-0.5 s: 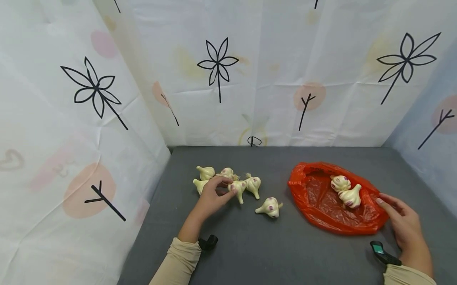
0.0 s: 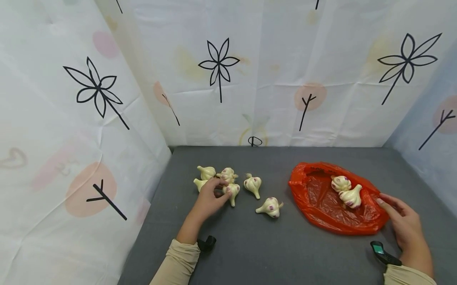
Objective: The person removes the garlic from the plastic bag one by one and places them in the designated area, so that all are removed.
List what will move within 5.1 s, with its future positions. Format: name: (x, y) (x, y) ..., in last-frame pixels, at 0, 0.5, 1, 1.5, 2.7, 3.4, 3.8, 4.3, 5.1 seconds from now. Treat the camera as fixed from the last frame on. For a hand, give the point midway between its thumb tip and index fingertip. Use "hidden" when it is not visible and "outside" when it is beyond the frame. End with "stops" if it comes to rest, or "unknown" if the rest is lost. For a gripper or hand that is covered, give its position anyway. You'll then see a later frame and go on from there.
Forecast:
left hand: (229, 190) (227, 189) (231, 187) (252, 182) (325, 167) (348, 181) (351, 187) (352, 193) (356, 203)

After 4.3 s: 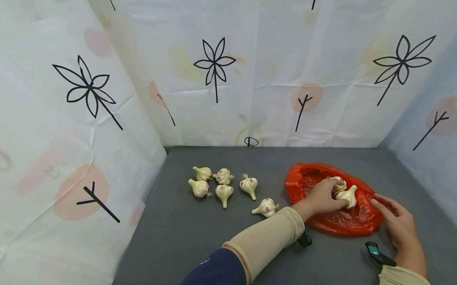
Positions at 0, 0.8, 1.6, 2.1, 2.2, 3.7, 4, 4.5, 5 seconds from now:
white garlic bulb: (347, 198) (348, 202) (345, 189) (305, 169) (299, 169) (277, 178) (276, 179) (273, 182) (273, 182)
left hand: (348, 193) (352, 203) (346, 192) (305, 172) (299, 171) (286, 178) (297, 178) (314, 181) (329, 179)

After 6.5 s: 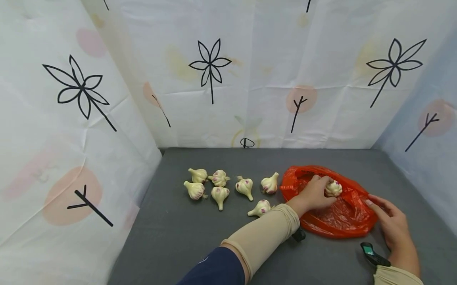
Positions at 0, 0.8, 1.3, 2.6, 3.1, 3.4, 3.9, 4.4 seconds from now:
white garlic bulb: (333, 188) (336, 195) (336, 194) (321, 174) (304, 173) (293, 176) (271, 183) (252, 187)
left hand: (337, 192) (336, 196) (337, 191) (318, 172) (300, 172) (288, 175) (266, 181) (247, 186)

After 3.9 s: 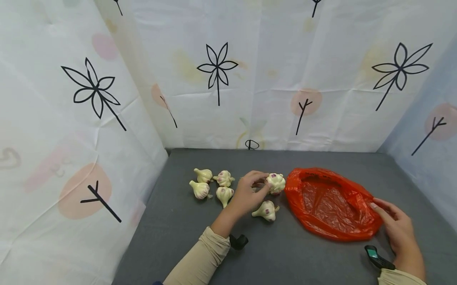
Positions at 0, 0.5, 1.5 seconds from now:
white garlic bulb: (276, 183) (257, 187) (243, 208)
left hand: (271, 181) (252, 186) (246, 195)

